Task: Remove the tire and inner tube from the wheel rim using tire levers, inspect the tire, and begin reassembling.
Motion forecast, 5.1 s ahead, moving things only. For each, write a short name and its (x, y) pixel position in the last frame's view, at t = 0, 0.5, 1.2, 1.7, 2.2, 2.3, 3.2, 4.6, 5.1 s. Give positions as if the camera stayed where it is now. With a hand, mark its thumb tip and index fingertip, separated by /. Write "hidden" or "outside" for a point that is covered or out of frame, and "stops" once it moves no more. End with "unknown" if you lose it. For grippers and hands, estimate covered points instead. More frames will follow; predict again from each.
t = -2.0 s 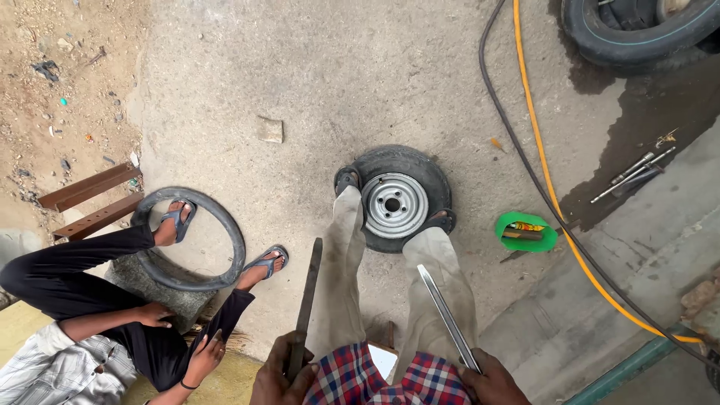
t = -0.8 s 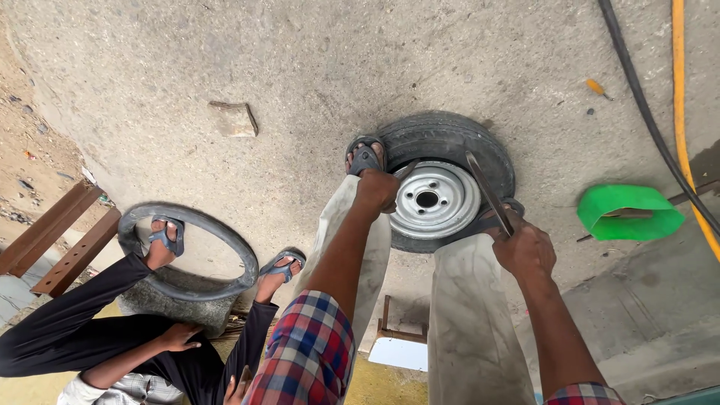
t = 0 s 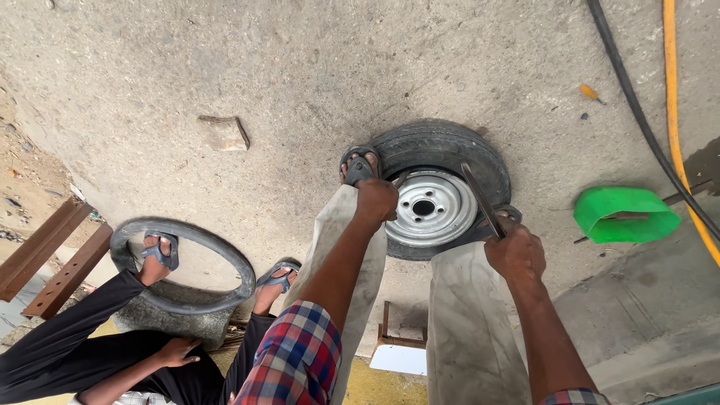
dark flat tire lever with looped end: (397, 185) (392, 189) (383, 189) (385, 201) (380, 198) (384, 205) (376, 185) (405, 200) (402, 198)
shiny steel tire lever: (484, 205) (474, 204) (466, 203) (441, 196) (427, 167) (429, 171) (410, 177) (468, 211) (512, 174)
left hand: (391, 209)/(387, 195) (392, 190)/(388, 205) (387, 193)/(389, 203) (391, 220)/(388, 217) (396, 221)/(390, 215) (395, 221)/(389, 215) (390, 205)/(382, 206) (412, 223)/(399, 222) (412, 215)/(399, 216)
right hand: (490, 235)/(487, 223) (483, 238)/(486, 224) (477, 237)/(481, 223) (463, 222)/(465, 204) (448, 177)/(454, 172) (447, 177)/(453, 173) (425, 204)/(439, 197) (489, 243)/(495, 218) (561, 187)/(569, 174)

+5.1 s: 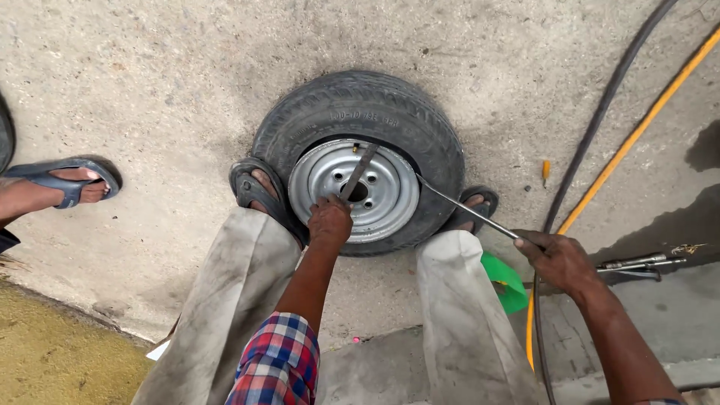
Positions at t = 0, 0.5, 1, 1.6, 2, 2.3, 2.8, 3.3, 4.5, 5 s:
dark flat tire lever with looped end: (350, 187) (357, 194) (351, 196) (356, 190) (354, 188) (356, 182) (360, 190) (372, 187) (379, 202) (379, 202)
shiny steel tire lever: (475, 214) (475, 196) (406, 242) (445, 255) (457, 228) (452, 225) (424, 250) (391, 234) (457, 256) (419, 276)
left hand: (354, 209)/(336, 204) (360, 207)/(342, 207) (356, 209)/(339, 209) (365, 209)/(350, 202) (356, 203)/(345, 194) (360, 204)/(348, 195) (363, 208)/(349, 195) (384, 213)/(371, 200) (448, 228)/(425, 229) (427, 251)/(424, 250)
right hand: (516, 245)/(519, 235) (513, 194)/(530, 202) (397, 275)/(391, 282) (460, 285)/(464, 270) (491, 242)/(496, 247) (483, 255)/(489, 265) (428, 286)/(417, 298) (354, 269)/(347, 281) (479, 276)/(478, 286) (426, 301)/(416, 316)

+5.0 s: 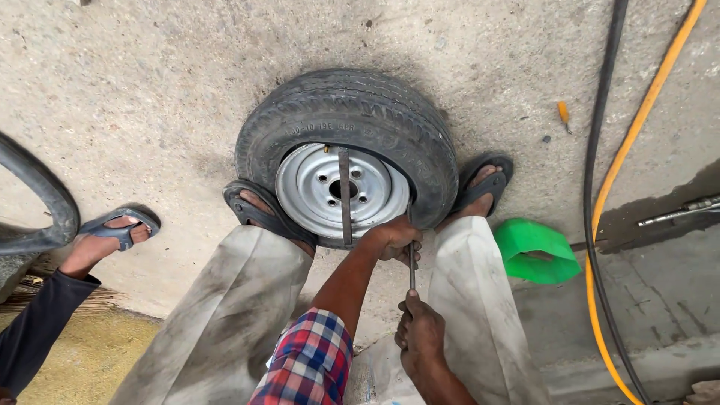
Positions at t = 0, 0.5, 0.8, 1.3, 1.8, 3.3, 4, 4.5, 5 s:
shiny steel tire lever: (412, 266) (398, 265) (381, 256) (401, 278) (434, 268) (408, 300) (404, 285) (341, 251) (396, 254)
left hand: (424, 238)/(422, 238) (413, 238)/(411, 242) (412, 235)/(406, 241) (411, 253)/(401, 251) (433, 249)/(408, 243) (416, 291)/(397, 280) (409, 269)/(390, 256) (379, 229)/(366, 229) (365, 215)/(349, 207)
right hand: (414, 292)/(404, 308) (392, 288)/(380, 304) (364, 281)/(352, 289) (387, 311)/(379, 316) (449, 294)/(439, 302) (414, 328)/(406, 341) (411, 304)/(406, 328) (349, 249)/(327, 271) (399, 290)/(389, 301)

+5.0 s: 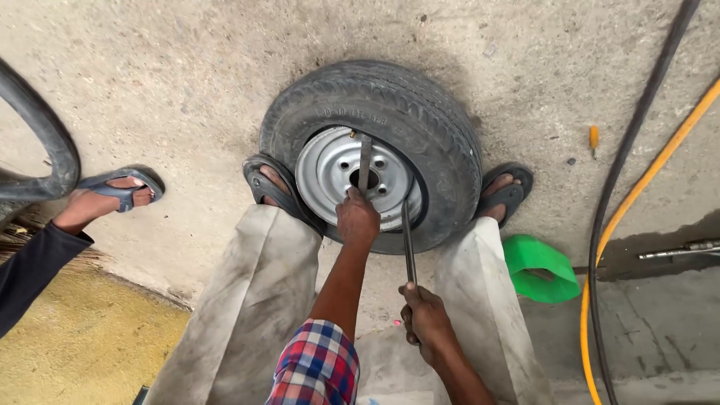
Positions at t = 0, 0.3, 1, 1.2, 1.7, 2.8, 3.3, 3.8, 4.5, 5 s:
small black tire on silver rim: (370, 159) (370, 159) (395, 155) (384, 157) (367, 144) (342, 145) (358, 169) (368, 159) (397, 141) (362, 169)
dark flat tire lever with looped end: (363, 182) (366, 183) (549, 119) stops
shiny steel tire lever: (409, 253) (425, 242) (423, 242) (421, 252) (406, 271) (424, 250) (407, 281) (366, 287) (405, 261) (388, 261)
left hand: (377, 210)/(361, 201) (381, 214)/(367, 213) (389, 122)/(365, 132) (386, 115)/(374, 125) (353, 112)/(345, 117) (438, 248)/(413, 245) (420, 261)/(415, 262) (382, 270)/(376, 269) (412, 247)/(390, 237) (401, 243)/(401, 251)
right hand: (411, 291)/(398, 302) (424, 272)/(429, 274) (441, 290)/(446, 289) (437, 298)/(443, 294) (435, 298)/(437, 292) (431, 286)/(433, 290) (408, 296)/(389, 317) (367, 314)/(354, 323) (410, 289)/(401, 303) (380, 270)/(362, 283)

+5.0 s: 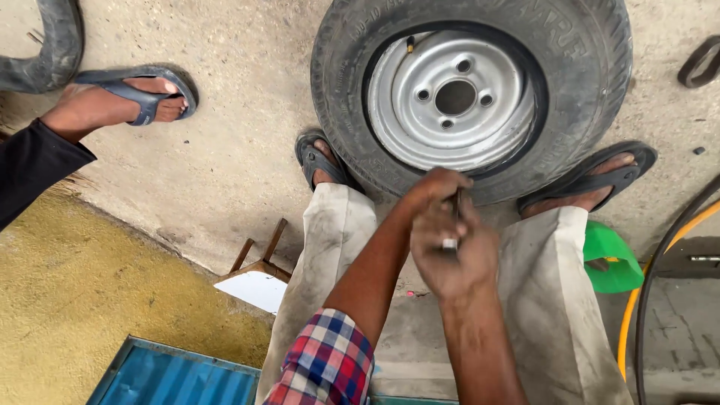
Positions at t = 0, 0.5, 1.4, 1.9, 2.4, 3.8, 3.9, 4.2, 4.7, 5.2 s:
small black tire on silver rim: (468, 81) (475, 88) (485, 95) (474, 72) (453, 82) (459, 76) (460, 83) (469, 88) (479, 71) (479, 71)
shiny steel tire lever: (453, 214) (377, 258) (397, 200) (480, 200) (635, 151) hidden hidden hidden hidden hidden
left hand: (458, 201)/(455, 211) (391, 214)/(395, 221) (401, 186)/(397, 190) (453, 170)/(443, 193) (381, 77)/(299, 9) (397, 43)/outside (400, 48)/outside (409, 68)/outside (391, 60)/outside (385, 50)/outside
right hand: (456, 217)/(440, 226) (381, 280)/(358, 293) (367, 255)/(358, 260) (511, 216)/(508, 232) (658, 225)/(660, 236) (510, 71)/(573, 6) (512, 75)/(575, 10) (523, 76)/outside (408, 36)/(428, 16) (412, 18)/(438, 0)

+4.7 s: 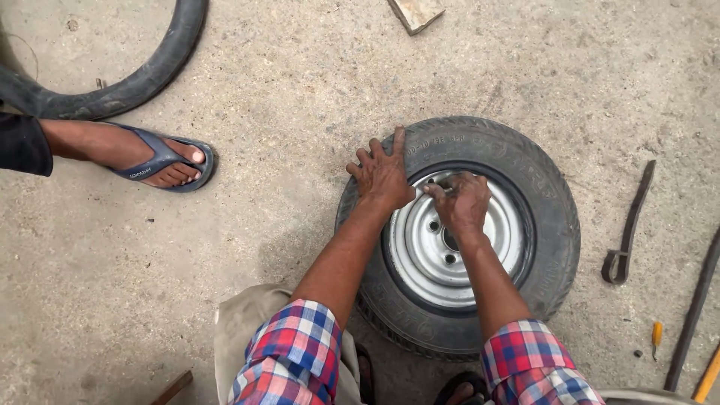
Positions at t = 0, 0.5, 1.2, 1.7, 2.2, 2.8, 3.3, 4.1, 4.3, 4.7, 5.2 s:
dark flat tire lever with looped end: (630, 223) (630, 223) (630, 223) (630, 223) (630, 223) (629, 223) (565, 244) (466, 255) (464, 254) (459, 248) (455, 248)
right hand: (424, 191)/(438, 187) (427, 184)/(443, 183) (422, 188)/(439, 185) (423, 184)/(449, 180) (624, 202)/(624, 206) (603, 260)/(613, 258) (582, 317)/(584, 280) (478, 307)/(490, 284) (476, 305)/(487, 283) (471, 297)/(484, 280) (469, 296)/(479, 273)

